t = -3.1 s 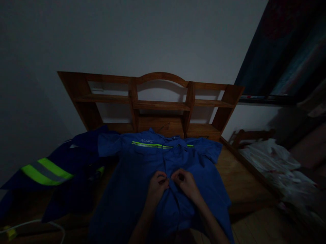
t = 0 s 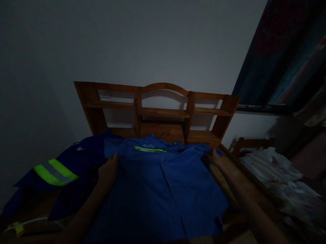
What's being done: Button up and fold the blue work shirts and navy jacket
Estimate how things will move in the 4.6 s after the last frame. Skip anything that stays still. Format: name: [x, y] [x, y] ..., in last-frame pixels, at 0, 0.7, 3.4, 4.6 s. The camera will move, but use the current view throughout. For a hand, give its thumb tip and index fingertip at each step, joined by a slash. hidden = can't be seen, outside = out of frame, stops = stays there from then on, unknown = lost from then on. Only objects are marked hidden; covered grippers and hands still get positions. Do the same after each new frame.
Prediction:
blue short-sleeved work shirt: [162, 184] [164, 183] [163, 184] [166, 166]
left hand: [120, 160]/[117, 158] [175, 194]/[168, 177] [160, 213]/[163, 204] unknown

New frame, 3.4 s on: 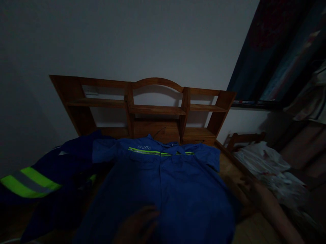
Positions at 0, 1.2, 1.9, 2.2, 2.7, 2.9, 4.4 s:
blue short-sleeved work shirt: [159, 186] [161, 167] [156, 183] stops
right hand: [238, 185]/[237, 179] [192, 127]/[189, 119] [185, 164]/[182, 158] [167, 194]/[160, 190] [167, 193]/[159, 186] [167, 192]/[160, 184] [163, 183]/[160, 183]

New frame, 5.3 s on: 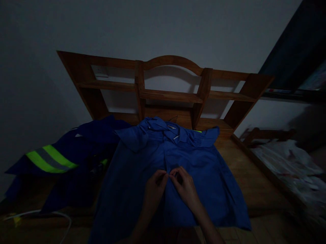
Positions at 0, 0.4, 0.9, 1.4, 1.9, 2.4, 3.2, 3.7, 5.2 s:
left hand: [168, 175]/[169, 175] [167, 175]/[166, 174] [167, 175]/[165, 172] [166, 175]/[166, 174] [167, 175]/[165, 171] [168, 175]/[165, 170] [167, 176]/[165, 171] [167, 175]/[165, 171] [168, 178]/[168, 171]

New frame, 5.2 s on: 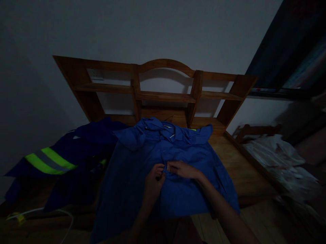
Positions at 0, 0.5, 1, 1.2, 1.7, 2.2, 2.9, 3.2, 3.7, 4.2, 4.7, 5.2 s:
left hand: [165, 173]/[165, 167] [166, 171]/[164, 168] [165, 171]/[165, 169] [166, 171]/[165, 170] [167, 170]/[168, 173] [165, 171]/[168, 173] [175, 204]/[177, 203] [173, 203]/[173, 206] [174, 203]/[173, 206] [174, 203]/[173, 204] [172, 203]/[173, 200] [173, 205]/[173, 201]
right hand: [170, 169]/[171, 173] [171, 163]/[171, 168] [170, 217]/[165, 197] [173, 216]/[165, 197] [174, 217]/[166, 210] [187, 206]/[177, 200] [189, 186]/[188, 185] [186, 187]/[187, 186] [181, 200]/[178, 197] [180, 204]/[175, 200] [178, 196]/[177, 200] [176, 201]/[177, 201]

